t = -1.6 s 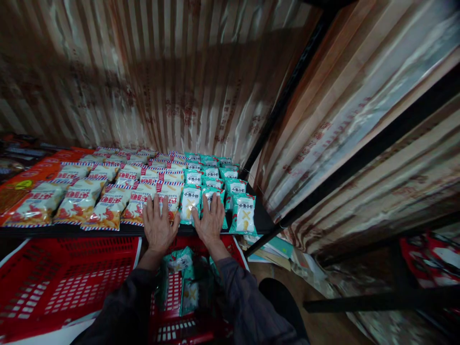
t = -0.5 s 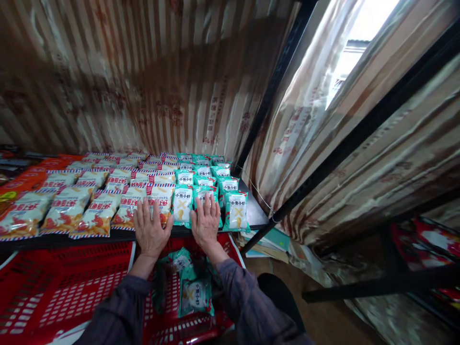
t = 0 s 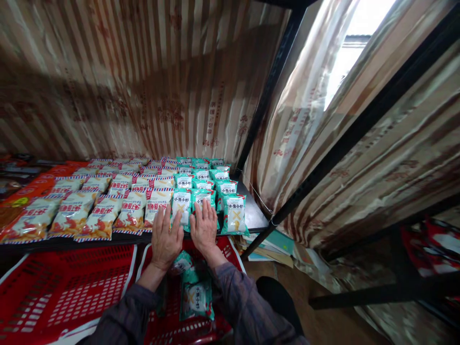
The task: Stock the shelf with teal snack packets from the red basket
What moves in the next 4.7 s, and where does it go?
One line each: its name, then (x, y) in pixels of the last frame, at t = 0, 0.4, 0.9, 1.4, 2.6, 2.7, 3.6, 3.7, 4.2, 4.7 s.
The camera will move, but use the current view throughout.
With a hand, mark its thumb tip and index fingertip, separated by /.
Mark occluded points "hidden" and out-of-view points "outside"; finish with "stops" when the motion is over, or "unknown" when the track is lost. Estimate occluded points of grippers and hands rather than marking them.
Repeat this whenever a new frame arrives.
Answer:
teal snack packet: (234, 215) (236, 213) (234, 212) (229, 209) stops
left hand: (181, 226)/(181, 210) (210, 226)/(211, 210) (214, 223)/(211, 208) (214, 220)/(209, 208) (201, 193)/(200, 188) (201, 193)/(201, 187) (221, 219)/(220, 204) stops
right hand: (193, 215)/(195, 203) (220, 218)/(222, 203) (228, 214)/(240, 199) (227, 210)/(238, 196) (224, 211)/(235, 196) (224, 211)/(234, 197) (225, 211)/(229, 198) (226, 211)/(230, 198) (225, 210)/(228, 197) (224, 214)/(232, 199)

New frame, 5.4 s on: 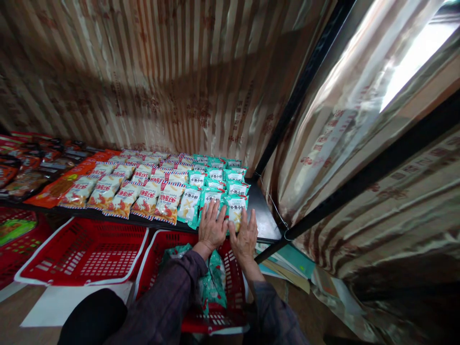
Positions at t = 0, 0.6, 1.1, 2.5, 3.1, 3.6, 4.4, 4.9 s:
left hand: (226, 222)/(226, 207) (225, 224)/(225, 208) (223, 233)/(223, 217) (215, 228)/(219, 216) (215, 230)/(219, 215) (216, 233)/(221, 216) (208, 232)/(212, 216) (162, 213)/(164, 197)

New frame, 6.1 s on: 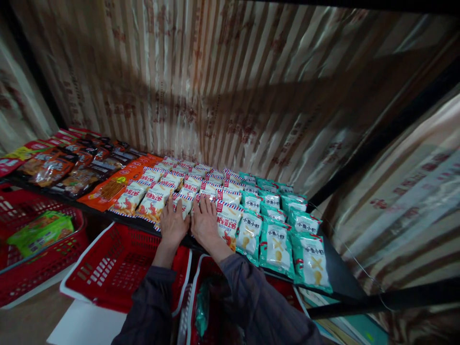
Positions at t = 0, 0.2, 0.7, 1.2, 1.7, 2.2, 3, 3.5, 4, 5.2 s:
left hand: (186, 214)/(180, 199) (185, 213)/(180, 199) (180, 209)/(179, 199) (179, 208)/(176, 198) (179, 207)/(176, 196) (181, 204)/(177, 194) (180, 206)/(179, 198) (179, 213)/(174, 202) (179, 213)/(176, 203) (162, 210)/(160, 202)

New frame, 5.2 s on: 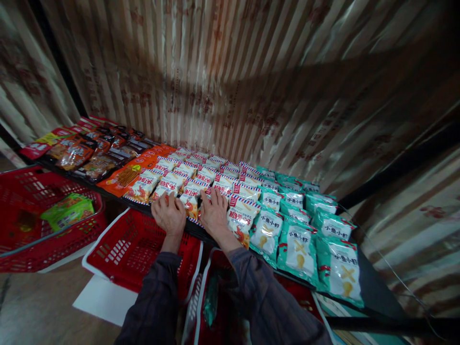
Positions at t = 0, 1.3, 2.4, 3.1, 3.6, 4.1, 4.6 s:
left hand: (176, 200)/(174, 192) (164, 196)/(154, 188) (165, 194)/(154, 185) (182, 195)/(176, 186) (183, 197)/(178, 187) (196, 201)/(198, 192) (211, 209)/(213, 198)
right hand: (203, 206)/(202, 191) (203, 206)/(202, 191) (203, 205)/(201, 191) (200, 209)/(197, 191) (201, 209)/(197, 191) (202, 203)/(203, 189) (227, 220)/(231, 203)

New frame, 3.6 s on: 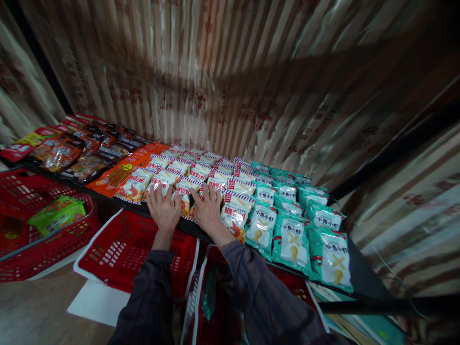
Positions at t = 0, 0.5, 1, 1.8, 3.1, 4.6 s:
left hand: (177, 195)/(172, 185) (191, 198)/(192, 189) (206, 206)/(208, 195) (210, 211)/(209, 198) (211, 213)/(215, 202) (224, 216)/(223, 201)
right hand: (196, 206)/(192, 189) (197, 200)/(197, 186) (222, 216)/(226, 199) (220, 219)/(221, 205) (221, 219)/(221, 203) (232, 213)/(237, 197)

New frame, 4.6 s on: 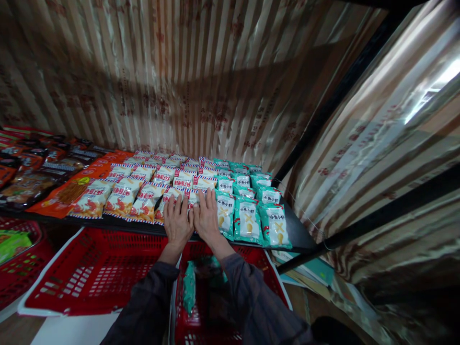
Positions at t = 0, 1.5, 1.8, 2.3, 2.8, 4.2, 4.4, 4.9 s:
left hand: (191, 210)/(189, 197) (223, 213)/(223, 199) (235, 195)/(235, 183) (235, 184)/(233, 176) (234, 183)/(233, 174) (234, 184)/(232, 178) (236, 187)/(233, 181) (257, 210)/(252, 198)
right hand: (197, 206)/(201, 191) (233, 211)/(232, 198) (240, 200)/(240, 189) (241, 189)/(240, 180) (237, 192)/(237, 179) (237, 188)/(236, 179) (243, 187)/(241, 178) (281, 200)/(278, 190)

